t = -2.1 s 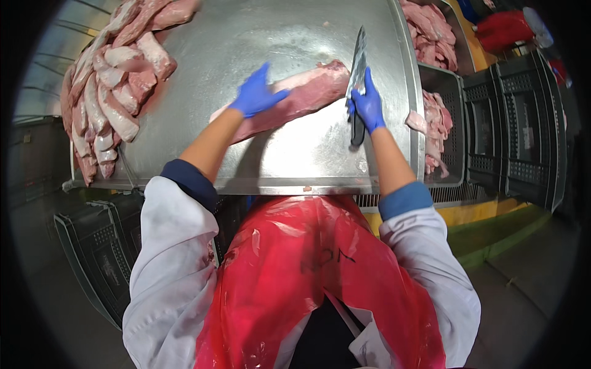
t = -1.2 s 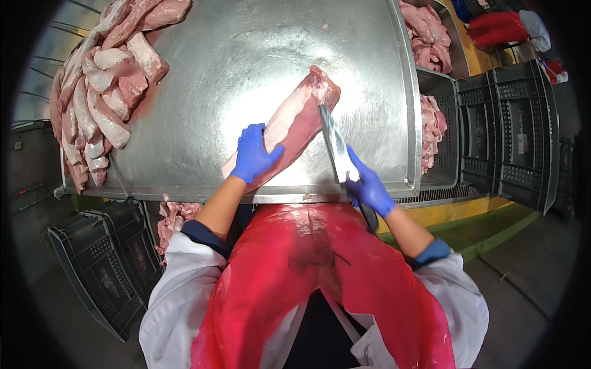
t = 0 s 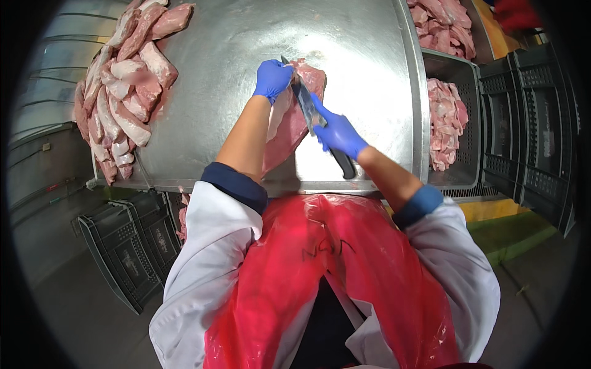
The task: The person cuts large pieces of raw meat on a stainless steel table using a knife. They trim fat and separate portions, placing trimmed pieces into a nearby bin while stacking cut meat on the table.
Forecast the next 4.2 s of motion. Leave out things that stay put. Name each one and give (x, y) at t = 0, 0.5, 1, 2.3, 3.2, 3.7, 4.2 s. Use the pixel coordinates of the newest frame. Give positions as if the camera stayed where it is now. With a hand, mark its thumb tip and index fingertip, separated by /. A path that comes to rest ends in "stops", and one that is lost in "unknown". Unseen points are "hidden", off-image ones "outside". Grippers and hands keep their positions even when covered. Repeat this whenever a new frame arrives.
large knife with black handle: (314, 116) (310, 81) (317, 106) (297, 120) (288, 159) (264, 158) (258, 182)
pork loin with a strip of white fat: (290, 118) (280, 126) (280, 126) (283, 123) (277, 129) (268, 131) (258, 139)
long strip of pork fat: hidden hidden hidden hidden (243, 118) (220, 142) (194, 165)
left hand: (293, 65)/(288, 73) (277, 36)/(276, 38) (231, 124)/(231, 119) (279, 86)/(276, 87) (234, 84)/(235, 87) (202, 99)/(202, 102) (160, 119)/(159, 122)
right hand: (313, 117)/(311, 87) (315, 90)/(310, 63) (319, 117)/(313, 89) (304, 132)/(295, 106) (295, 164)/(285, 137) (270, 168)/(263, 140) (259, 184)/(253, 161)

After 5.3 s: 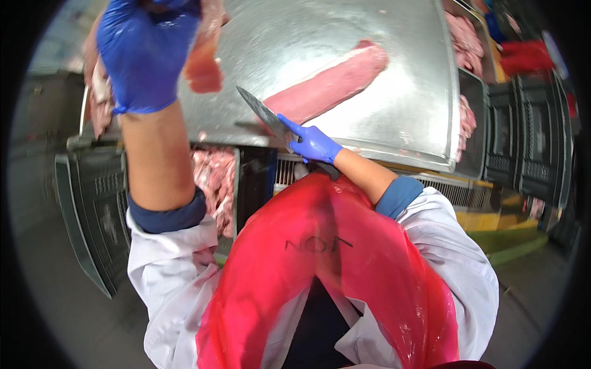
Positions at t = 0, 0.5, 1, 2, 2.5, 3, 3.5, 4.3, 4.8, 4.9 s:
large knife with black handle: (279, 129) (365, 83) (387, 75) (392, 79) (372, 82) (406, 81) (352, 88) (335, 83) (322, 104) (320, 124)
pork loin with a strip of white fat: (325, 90) (325, 90) (325, 90) (324, 98) (330, 98) (340, 93) (323, 97) (317, 97) (315, 88) (314, 84)
long strip of pork fat: (205, 46) (482, 96) hidden hidden hidden hidden hidden hidden hidden hidden
thin strip of pink meat membrane: hidden hidden hidden hidden hidden hidden hidden (327, 55) (304, 53) (289, 54)
left hand: outside (520, 132)/(520, 127) (211, 160)/(205, 162) (273, 134)/(265, 117) (285, 138)/(277, 123) (350, 60)/(340, 59) (337, 52)/(337, 57) (342, 36)/(341, 41) (313, 18)/(311, 22) (291, 16)/(290, 19)
right hand: (294, 141)/(281, 114) (372, 113)/(373, 97) (385, 84)/(394, 62) (397, 87)/(389, 64) (373, 92)/(377, 74) (402, 97)/(414, 74) (353, 86)/(355, 65) (334, 82)/(338, 62) (326, 103)/(321, 76) (325, 125)/(315, 99)

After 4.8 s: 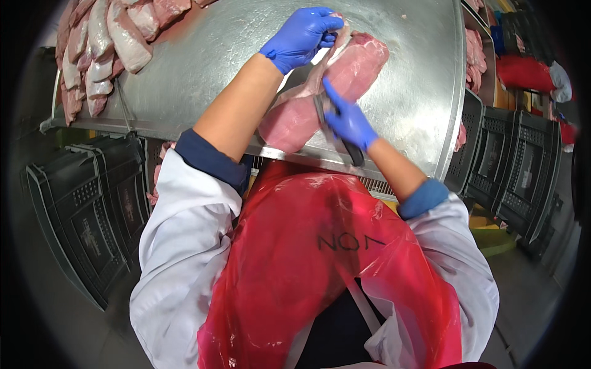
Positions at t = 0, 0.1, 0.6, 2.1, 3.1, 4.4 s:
large knife with black handle: (326, 115) (322, 138) (249, 134) (377, 89) (304, 107) (407, 146)
pork loin with a strip of white fat: (321, 96) (323, 94) (317, 95) (336, 88) (327, 80) (327, 80)
thin strip of pink meat membrane: (323, 63) (308, 65) (152, 173) hidden hidden hidden
left hand: (344, 22)/(341, 26) (321, 16)/(319, 20) (82, 214)/(76, 182) (357, 52)/(347, 54) (278, 38)/(278, 34) (404, 47)/(387, 7)
right hand: (331, 116)/(330, 82) (327, 140)/(320, 108) (264, 141)/(249, 118) (379, 96)/(378, 71) (313, 119)/(303, 91) (407, 169)/(417, 143)

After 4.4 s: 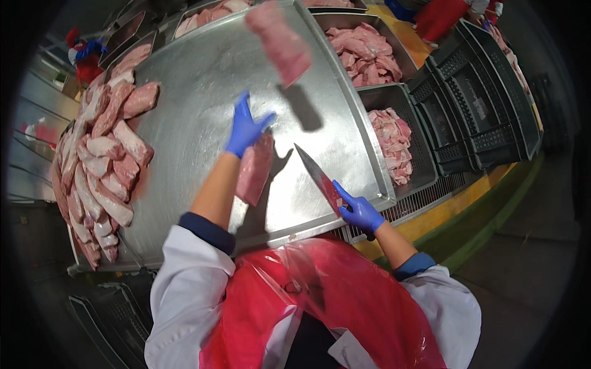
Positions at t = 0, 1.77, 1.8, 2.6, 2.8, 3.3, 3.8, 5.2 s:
large knife with black handle: (331, 192) (338, 163) (338, 162) (336, 159) (327, 167) (321, 163) (292, 153) (287, 109)
long pork loin with broad fat cap: hidden (136, 111) (135, 109) (143, 115) (148, 110) (144, 119) (179, 149) (250, 148)
left hand: (270, 121)/(244, 99) (161, 107)/(150, 104) (160, 106)/(147, 104) (145, 113)/(147, 118) (144, 114)/(148, 116) (146, 129)/(148, 133) (195, 184)/(197, 178) (250, 121)/(233, 98)
right hand: (341, 211)/(340, 184) (334, 184)/(342, 165) (334, 184)/(342, 166) (332, 186)/(340, 170) (325, 185)/(330, 169) (321, 182)/(325, 164) (290, 169)/(292, 165) (287, 114)/(296, 100)

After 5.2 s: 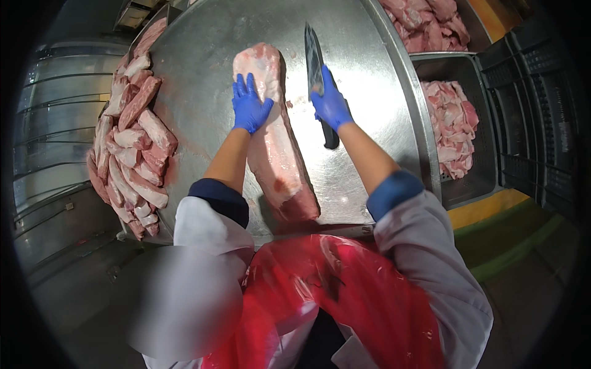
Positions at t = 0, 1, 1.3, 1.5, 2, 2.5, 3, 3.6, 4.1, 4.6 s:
large knife with black handle: (317, 83) (297, 63) (293, 63) (295, 63) (296, 86) (330, 222) (400, 234) (337, 128) (292, 131) (268, 142)
long pork loin with broad fat cap: (273, 134) (273, 116) (273, 116) (273, 116) (273, 116) (285, 143) (263, 145) (266, 138) (258, 148) (238, 158)
ragged pink meat trimming: hidden hidden hidden hidden hidden hidden hidden hidden (233, 80) (205, 94)
left hand: (274, 98)/(249, 73) (265, 68)/(251, 50) (266, 70)/(252, 51) (269, 67)/(255, 49) (268, 102)/(261, 81) (295, 122)/(275, 94) (252, 127)/(261, 122) (251, 86)/(248, 84) (248, 81)/(250, 77) (234, 85)/(241, 75)
right hand: (316, 91)/(330, 70) (293, 67)/(305, 42) (286, 66)/(295, 40) (293, 64)/(295, 40) (294, 90)/(293, 66) (336, 229)/(335, 202) (394, 255)/(411, 227) (336, 142)/(343, 105) (285, 128)/(274, 103) (268, 145)/(258, 119)

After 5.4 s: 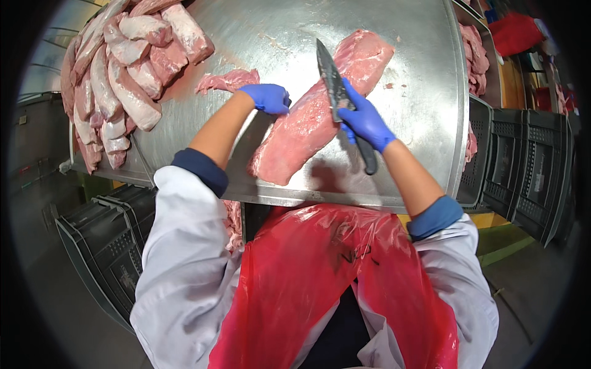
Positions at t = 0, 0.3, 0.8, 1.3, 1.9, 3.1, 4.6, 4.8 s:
large knife with black handle: (340, 103) (308, 148) (297, 183) (265, 204) (386, 56) (369, 108) (363, 118) (362, 121)
narrow pink meat strip: hidden hidden (239, 151) (182, 234) hidden hidden hidden hidden
left hand: (286, 112)/(286, 102) (276, 109)/(272, 105) (233, 121)/(229, 118) (140, 245)/(136, 244) (213, 210)/(198, 195) (293, 156)/(285, 123) (328, 63)/(324, 66) (329, 58)/(328, 61)
right hand: (340, 113)/(344, 84) (307, 145)/(298, 114) (297, 182)/(278, 155) (286, 206)/(263, 188) (379, 60)/(388, 36) (363, 104)/(363, 76) (363, 113)/(348, 88) (368, 122)/(350, 95)

